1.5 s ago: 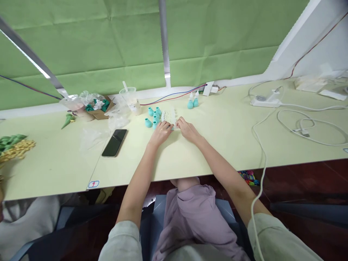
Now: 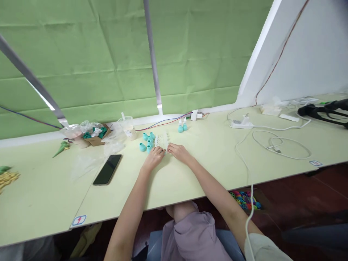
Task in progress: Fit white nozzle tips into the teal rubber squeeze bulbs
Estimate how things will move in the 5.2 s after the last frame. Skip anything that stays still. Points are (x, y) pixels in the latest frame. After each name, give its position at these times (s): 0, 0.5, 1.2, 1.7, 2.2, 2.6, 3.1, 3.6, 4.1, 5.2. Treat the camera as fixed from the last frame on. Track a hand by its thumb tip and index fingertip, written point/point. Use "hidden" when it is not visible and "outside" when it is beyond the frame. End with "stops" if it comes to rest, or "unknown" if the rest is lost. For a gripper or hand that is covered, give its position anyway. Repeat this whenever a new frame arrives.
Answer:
teal rubber squeeze bulb: hidden hidden (143, 144) (145, 144) (149, 144) (157, 146) (158, 145) (135, 134) (139, 142) (146, 145)
left hand: (164, 154)/(165, 152) (165, 152)/(167, 149) (144, 142)/(142, 140) (145, 143)/(143, 140) (150, 144)/(147, 140) (159, 148)/(157, 140) (159, 146)/(157, 146) (136, 133)/(133, 133) (141, 142)/(139, 141) (177, 218)/(182, 203)
right hand: (168, 152)/(168, 152) (169, 146)/(170, 147) (162, 145)/(160, 145) (160, 147)/(160, 148) (159, 143)/(161, 144) (157, 147)/(158, 144) (160, 143)/(158, 141) (169, 146)/(170, 145) (169, 156)/(166, 149) (205, 217)/(203, 206)

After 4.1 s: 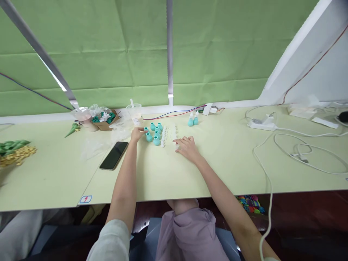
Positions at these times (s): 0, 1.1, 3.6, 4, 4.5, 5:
left hand: (148, 130)/(145, 129) (180, 214)/(185, 199) (173, 206)/(171, 198) (156, 245)/(159, 235) (165, 230)/(166, 225) (155, 258)/(158, 259)
right hand: (176, 148)/(173, 141) (207, 215)/(206, 204) (173, 219)/(177, 224) outside (188, 236)/(182, 235) outside/(199, 260)

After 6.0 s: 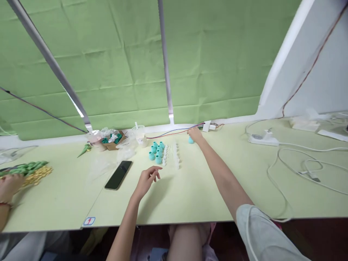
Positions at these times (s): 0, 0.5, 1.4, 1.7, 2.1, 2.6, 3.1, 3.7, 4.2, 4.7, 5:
teal squeeze bulb with white nozzle: (191, 147) (183, 154) (147, 146) (149, 144) stops
white nozzle tip: hidden hidden hidden hidden hidden (184, 158) (181, 159) (182, 159) (182, 160) (148, 150) (145, 152)
left hand: (157, 169)/(162, 169) (185, 157)/(185, 152) (147, 141)/(145, 140) (148, 141)/(147, 141) (148, 141)/(144, 136) (182, 160)/(184, 158) (180, 162)/(180, 158) (180, 162)/(180, 160) (180, 163)/(179, 164) (143, 152)/(146, 150) (142, 154)/(143, 154)
right hand: (191, 133)/(188, 134) (188, 152)/(186, 151) (191, 152)/(190, 152) (192, 150)/(191, 151) (188, 152)/(190, 152) (183, 159)/(184, 158) (181, 160)/(181, 157) (181, 161)/(182, 160) (181, 161)/(182, 159) (173, 156)/(173, 157) (168, 158)/(168, 158)

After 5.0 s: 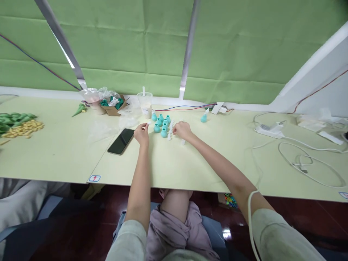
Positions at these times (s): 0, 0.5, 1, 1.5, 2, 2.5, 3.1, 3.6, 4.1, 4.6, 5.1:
white nozzle tip: (149, 123) (151, 123) (160, 123) (170, 141) (168, 139) stops
left hand: (147, 124)/(147, 124) (148, 123)/(149, 124) (158, 122)/(157, 124) (172, 141)/(170, 139) (159, 121)/(160, 120) (154, 113)/(152, 113) (161, 141)/(161, 140) (161, 140)/(160, 136) (164, 142)/(166, 141) (170, 142)/(169, 142) (166, 135)/(165, 132)
right hand: (174, 132)/(173, 133) (174, 132)/(173, 133) (180, 124)/(179, 125) (199, 133)/(197, 134) (200, 133)/(198, 133) (201, 131)/(198, 132) (196, 133)/(194, 135) stops

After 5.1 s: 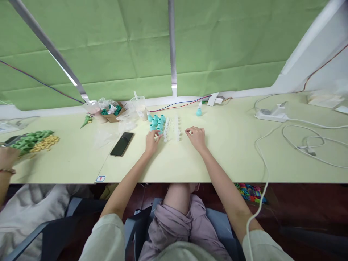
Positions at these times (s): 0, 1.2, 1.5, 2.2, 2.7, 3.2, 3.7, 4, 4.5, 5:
teal squeeze bulb with white nozzle: (150, 118) (170, 130) (176, 134) (174, 136) stops
left hand: (160, 134)/(159, 132) (175, 123)/(176, 119) (183, 132)/(178, 121) (176, 139)/(177, 133) stops
right hand: (187, 130)/(185, 133) (178, 134)/(181, 121) (180, 135)/(181, 127) (182, 135)/(179, 134) (181, 136)/(180, 134) (178, 135)/(179, 134) (180, 136)/(179, 136) (181, 136)/(180, 137) stops

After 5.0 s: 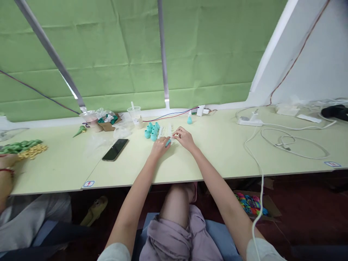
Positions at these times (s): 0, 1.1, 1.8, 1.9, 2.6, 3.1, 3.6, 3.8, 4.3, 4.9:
teal squeeze bulb with white nozzle: (168, 142) (168, 142) (168, 142) (168, 142) (168, 142) (164, 140) (141, 124) (141, 129) (134, 134) (136, 136)
left hand: (170, 142)/(170, 138) (170, 142)/(171, 138) (170, 143)/(169, 138) (169, 143)/(170, 139) (170, 141)/(170, 137) (166, 139)/(165, 134) (143, 125)/(139, 122) (143, 127)/(140, 125) (137, 132)/(134, 131) (139, 134)/(135, 132)
right hand: (173, 135)/(173, 137) (174, 136)/(173, 137) (171, 137)/(172, 140) (172, 137)/(173, 140) (173, 134)/(172, 137) (182, 128)/(182, 130) (174, 134)/(175, 136) (173, 134)/(175, 136) (164, 136)/(163, 137) (164, 136)/(164, 137)

